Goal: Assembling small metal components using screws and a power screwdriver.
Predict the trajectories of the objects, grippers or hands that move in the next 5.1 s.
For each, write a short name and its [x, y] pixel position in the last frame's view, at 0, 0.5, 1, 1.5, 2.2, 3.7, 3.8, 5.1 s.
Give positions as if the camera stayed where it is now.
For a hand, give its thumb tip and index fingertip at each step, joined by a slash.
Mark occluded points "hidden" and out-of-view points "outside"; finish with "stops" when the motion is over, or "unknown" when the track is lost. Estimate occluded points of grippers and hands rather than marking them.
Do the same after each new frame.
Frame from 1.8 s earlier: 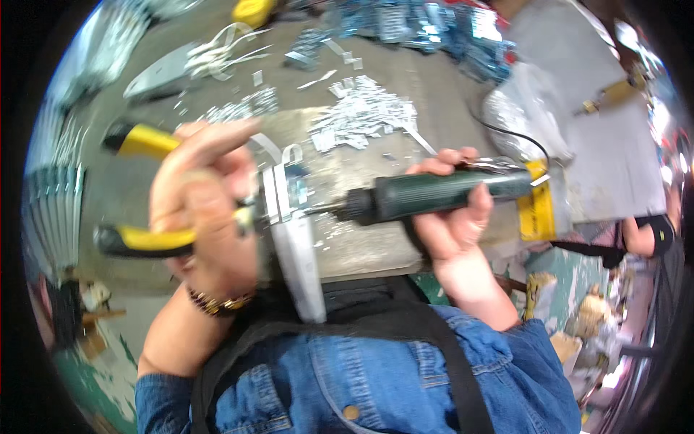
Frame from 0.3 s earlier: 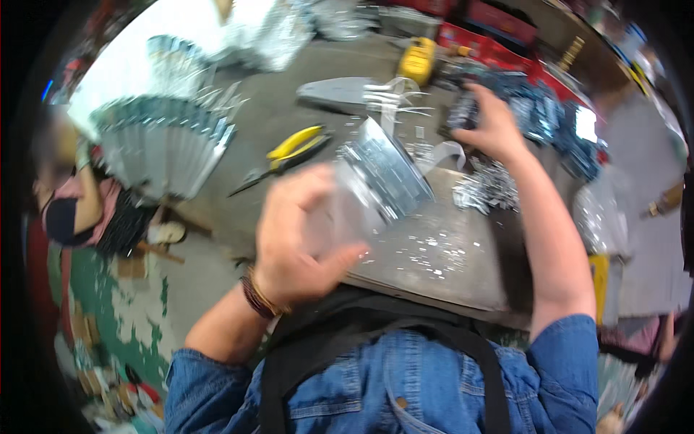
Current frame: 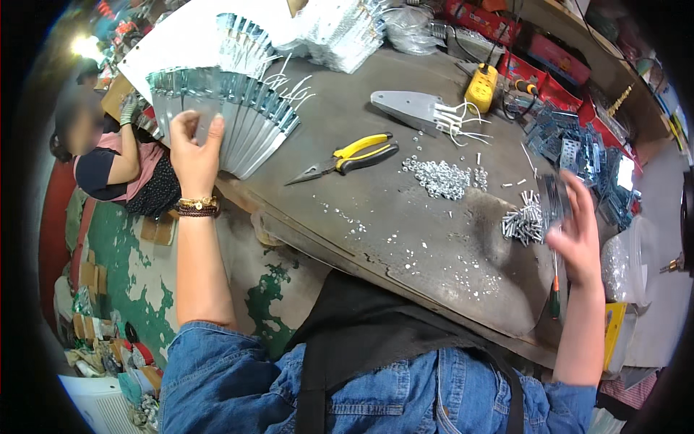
yellow and black pliers: [345, 159] [345, 159] [345, 159] [345, 159] [345, 159] [345, 159] [345, 159] [406, 231]
tapered metal plate with white wires: [407, 105] [407, 105] [407, 105] [419, 90] [506, 237] [377, 268] [375, 267] [330, 260]
perforated metal bracket: [554, 201] [535, 281] [513, 282] [504, 299] [509, 293] [500, 285] stops
left hand: [219, 119]/[197, 115] [225, 128]/[200, 103] [320, 132]/[302, 96] [414, 111]/[422, 70] [488, 281]/[507, 169] [377, 259]/[387, 237] [376, 257]/[386, 236] [328, 252]/[348, 238]
right hand: [550, 235]/[565, 170] [524, 317]/[551, 255] [495, 315]/[530, 265] [482, 316]/[507, 269] [481, 320]/[536, 256] [472, 197]/[464, 179] [455, 212]/[448, 195] [411, 260]/[404, 231]

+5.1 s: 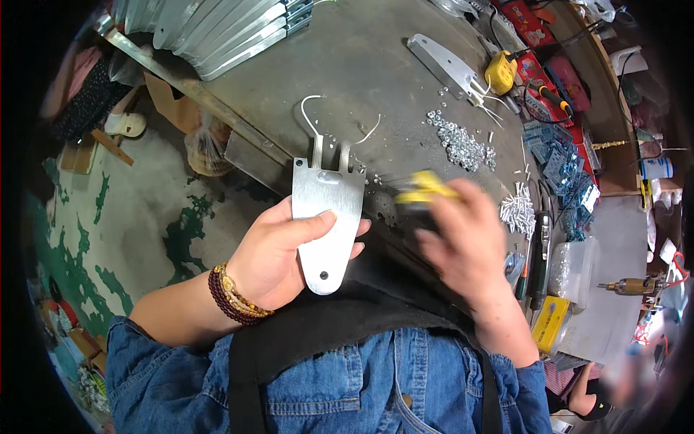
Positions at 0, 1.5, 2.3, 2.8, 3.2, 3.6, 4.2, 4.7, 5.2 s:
yellow and black pliers: [418, 195] [428, 153] stops
tapered metal plate with white wires: [326, 222] [476, 238] [522, 250] [491, 246] [484, 260] [487, 257] [480, 253] [474, 263] [474, 258]
perforated metal bracket: [513, 266] [516, 274] [525, 246] [507, 217] [497, 233] [498, 230] [494, 223] [494, 215] [492, 221]
small silver screw: hidden hidden hidden [537, 269] [511, 259] [505, 252] [502, 243] hidden hidden
left hand: [330, 212]/[347, 193] [489, 189]/[492, 199] [521, 259]/[531, 211] [505, 232]/[503, 189] [495, 243]/[494, 201] [494, 242]/[495, 202] [489, 205]/[485, 191] [484, 211]/[486, 198] [487, 234]/[482, 194]
right hand: [423, 232]/[430, 198] [525, 276]/[531, 263] [517, 273]/[528, 263] [529, 273]/[540, 269] [506, 266]/[519, 262] [497, 264]/[511, 259] [520, 228]/[523, 219] [485, 244]/[493, 238] [514, 251]/[534, 233]

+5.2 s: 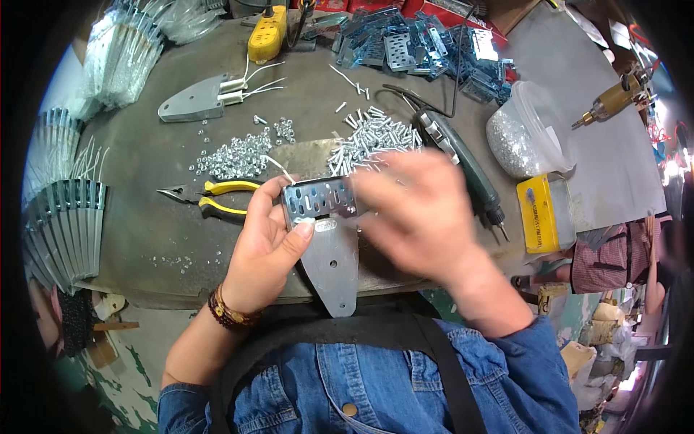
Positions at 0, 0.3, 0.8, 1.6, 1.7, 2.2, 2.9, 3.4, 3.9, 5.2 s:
yellow and black pliers: [213, 200] [213, 200] [213, 200] [213, 200] [213, 200] [213, 200] [213, 200] [213, 200] [213, 200] [237, 202]
dark green power screwdriver: [461, 163] [463, 151] [520, 175] [484, 215] [480, 213] [470, 209] [463, 211] [461, 210] [460, 209] [457, 215]
tapered metal plate with white wires: [329, 255] [342, 266] [333, 279] [340, 262] [342, 261] [341, 261] [343, 257] [340, 257] [340, 263] [336, 264]
perforated metal bracket: [320, 201] [332, 210] [327, 222] [336, 219] [339, 219] [335, 217] [343, 217] [336, 206] [337, 211] [328, 216]
small silver screw: hidden [320, 232] [326, 242] [353, 235] [355, 234] [351, 232] hidden hidden hidden hidden
left hand: [314, 225]/[298, 178] [332, 236]/[305, 188] [339, 243]/[313, 191] [342, 241]/[338, 182] [344, 241]/[340, 182] [342, 238]/[336, 182] [348, 245]/[339, 179] [189, 164]/[184, 155] [317, 232]/[309, 222] [239, 227]/[235, 203]
right hand: [386, 206]/[383, 171] [469, 180]/[481, 146] [510, 225]/[490, 143] [538, 203]/[519, 174] [535, 203]/[516, 173] [522, 199]/[504, 169] [519, 219]/[505, 178] [522, 212]/[499, 167] [520, 213]/[498, 170] [515, 215]/[494, 171]

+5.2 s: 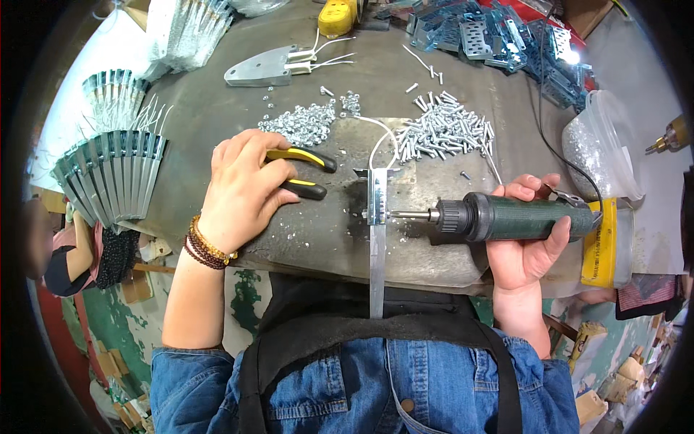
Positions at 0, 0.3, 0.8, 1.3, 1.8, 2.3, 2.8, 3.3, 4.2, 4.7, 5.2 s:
yellow and black pliers: [287, 170] [141, 167] [234, 148] [255, 150] [240, 169] [221, 157] [202, 171] stops
dark green power screwdriver: [512, 218] [507, 216] [511, 217] [514, 223] [520, 234] [515, 232] [519, 240] [506, 228] [502, 229] [503, 230] [509, 225]
tapered metal plate with white wires: [377, 247] [375, 246] [377, 243] [393, 248] [393, 261] [368, 259] [366, 265] [366, 261] [374, 259] [379, 258] [396, 257]
perforated metal bracket: [377, 196] [375, 194] [377, 190] [392, 198] [391, 209] [365, 203] [361, 215] [364, 217] [374, 206] [378, 204] [392, 195]
left hand: [287, 195]/[285, 171] [91, 160]/[116, 138] [241, 170]/[286, 8] [483, 198]/[330, 5] [402, 176]/[320, 25] [231, 165]/[219, 132] [379, 273]/[349, 176] [381, 273]/[352, 177] [366, 234]/[345, 157] [299, 152]/[300, 143] [353, 225]/[351, 213]
right hand: [572, 229]/[556, 176] [569, 226]/[553, 175] [568, 228]/[553, 177] [559, 241]/[558, 196] [560, 275]/[573, 209] [558, 284]/[573, 189] [574, 265]/[574, 213] [557, 236]/[550, 191] [552, 240]/[547, 189] [553, 239]/[544, 189] [561, 237]/[552, 190]

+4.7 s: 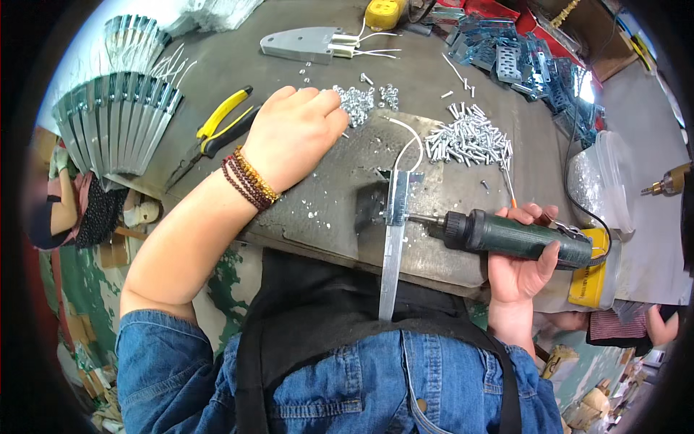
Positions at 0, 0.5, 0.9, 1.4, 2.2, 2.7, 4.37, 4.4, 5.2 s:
yellow and black pliers: [213, 133] [213, 133] [213, 133] [213, 133] [290, 114] [331, 122] [224, 130] stops
dark green power screwdriver: [514, 239] [515, 236] [515, 234] [516, 235] [517, 235] [514, 231] hidden hidden [573, 173]
tapered metal plate with white wires: [393, 250] [413, 250] [413, 250] [411, 247] [413, 240] [392, 252] [299, 219] [260, 218] [65, 134]
perforated metal bracket: [399, 196] [419, 189] [419, 188] [418, 188] [418, 186] hidden [299, 169] [254, 159] [61, 112]
left hand: [331, 131]/[334, 122] [375, 213]/[378, 200] [378, 214]/[379, 204] [377, 214]/[380, 204] [242, 65]/[327, 54] [386, 126]/[401, 83] [274, 165]/[280, 155] [220, 157]/[226, 144] [97, 125]/[78, 131]
right hand: [558, 251]/[554, 208] [565, 251]/[560, 210] [564, 248]/[560, 211] [563, 248]/[558, 209] [561, 247]/[557, 207] [556, 240]/[556, 210] [529, 79]/[519, 63] [536, 79]/[527, 63] unknown

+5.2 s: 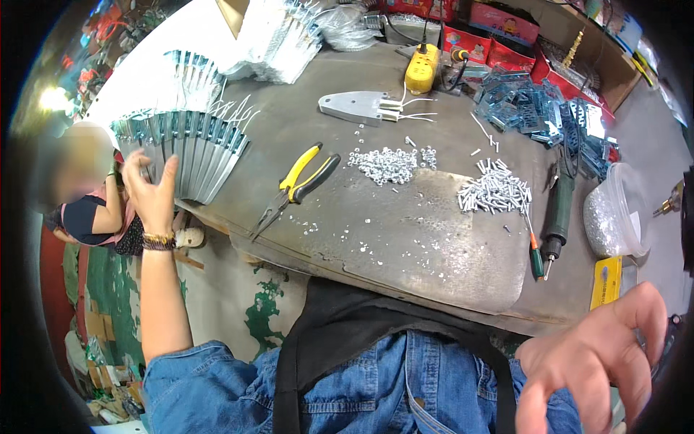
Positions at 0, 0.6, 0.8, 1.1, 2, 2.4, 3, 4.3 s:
tapered metal plate with white wires: [352, 105] [352, 105] [352, 105] [357, 103] [446, 195] [447, 217] [436, 252] [430, 265]
perforated metal bracket: hidden hidden hidden [589, 263] [461, 289] [446, 284] [438, 225] [437, 227]
left hand: [167, 150]/[146, 151] [164, 163]/[144, 162] [268, 150]/[249, 121] [360, 119]/[359, 85] [424, 192]/[436, 161] [421, 211]/[437, 172] [435, 232]/[433, 189] [434, 230]/[433, 202]
right hand: [661, 342]/[656, 339] [658, 343]/[651, 353] [650, 362]/[641, 366] [590, 283]/[580, 246] [486, 297]/[489, 281] [472, 294]/[474, 281] [520, 216]/[523, 206] [461, 255]/[463, 244]

